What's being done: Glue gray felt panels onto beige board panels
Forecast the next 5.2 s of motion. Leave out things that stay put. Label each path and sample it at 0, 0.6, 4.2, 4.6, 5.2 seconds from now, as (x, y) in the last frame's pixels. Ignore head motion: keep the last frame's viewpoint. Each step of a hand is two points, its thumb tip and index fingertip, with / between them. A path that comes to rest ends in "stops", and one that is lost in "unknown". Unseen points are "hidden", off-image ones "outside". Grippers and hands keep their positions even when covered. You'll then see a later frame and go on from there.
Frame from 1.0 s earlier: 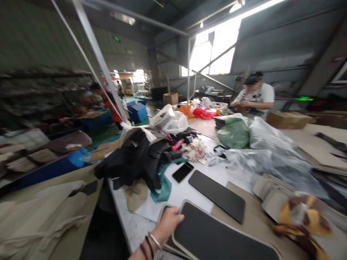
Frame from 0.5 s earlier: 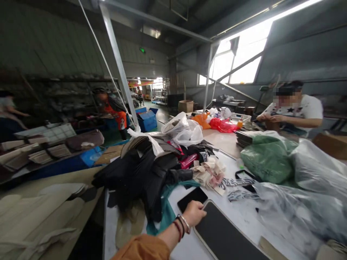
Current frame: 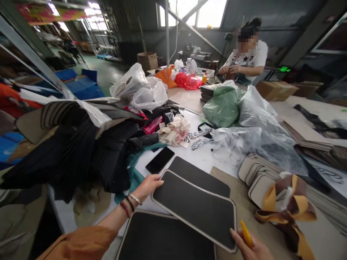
beige board with gray felt glued on: (196, 208) (163, 246) (169, 255) stops
yellow-handled glue brush: (247, 236) outside hidden hidden outside
left hand: (167, 180)/(165, 181) (130, 227)/(134, 223) unknown
right hand: (231, 228)/(236, 241) outside unknown

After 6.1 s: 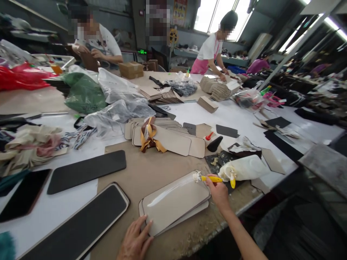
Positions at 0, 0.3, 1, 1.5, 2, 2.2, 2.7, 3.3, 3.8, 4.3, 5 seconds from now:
yellow-handled glue brush: (209, 178) (216, 188) (165, 235) (169, 221) (158, 210) (162, 203) (200, 184) (196, 195) (171, 215) (162, 213) (194, 184)
right hand: (207, 177)/(207, 177) (215, 188)/(213, 187) (164, 236)/(161, 234) (168, 222)/(169, 218) (158, 210)/(159, 208) (161, 201)/(162, 200) (199, 183)/(200, 182) (196, 194)/(195, 193) (168, 217)/(168, 214) (166, 211)/(167, 209) (193, 182)/(193, 182)

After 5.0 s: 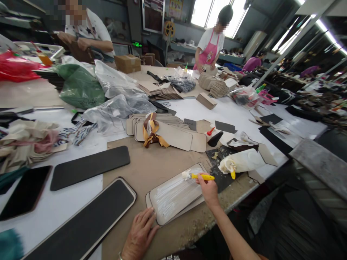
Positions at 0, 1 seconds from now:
yellow-handled glue brush: (198, 176) (179, 215)
right hand: (198, 174)/(197, 174) (183, 214)/(182, 211)

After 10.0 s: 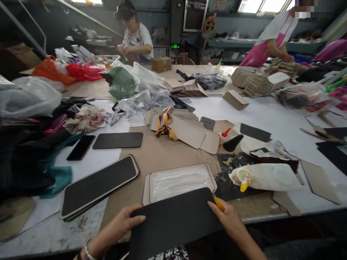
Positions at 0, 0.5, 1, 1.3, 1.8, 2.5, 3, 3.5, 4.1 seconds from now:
yellow-handled glue brush: (219, 204) (215, 178) (212, 176) (212, 176) (212, 176) (214, 175) (211, 174) stops
beige board panel: (181, 183) (181, 183) (181, 183) (181, 183) (181, 183) (182, 183) (175, 183) stops
dark gray felt panel: (175, 222) (181, 184) (181, 183) (181, 183) (183, 183) (182, 183) (176, 183) stops
left hand: (147, 218)/(147, 218) (155, 179)/(149, 186) (155, 179)/(152, 185) (154, 179)/(152, 185) (153, 179)/(151, 185) (151, 180)/(150, 182) (148, 180)/(145, 183) (148, 183)/(144, 184) (149, 183)/(145, 184)
right hand: (209, 202)/(211, 209) (209, 178)/(211, 182) (207, 176)/(211, 179) (207, 176)/(210, 180) (206, 176)/(210, 180) (208, 176)/(212, 179) (204, 175)/(207, 178) (203, 176)/(205, 178) (205, 178)/(207, 180)

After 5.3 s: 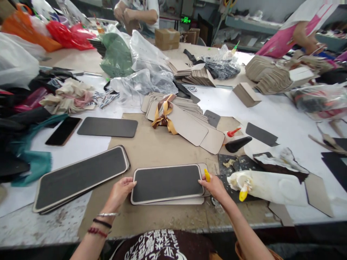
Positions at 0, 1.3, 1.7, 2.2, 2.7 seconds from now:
yellow-handled glue brush: (208, 177) hidden (138, 159) (130, 155) (132, 153)
beige board panel: (168, 183) (147, 190) (76, 181) (73, 175) (81, 174)
dark gray felt panel: (168, 183) (149, 189) (81, 180) (78, 175) (85, 174)
left hand: (139, 182)/(135, 181) (105, 187)/(104, 185) (19, 195)/(24, 192) (21, 189)/(26, 189) (35, 189)/(38, 189)

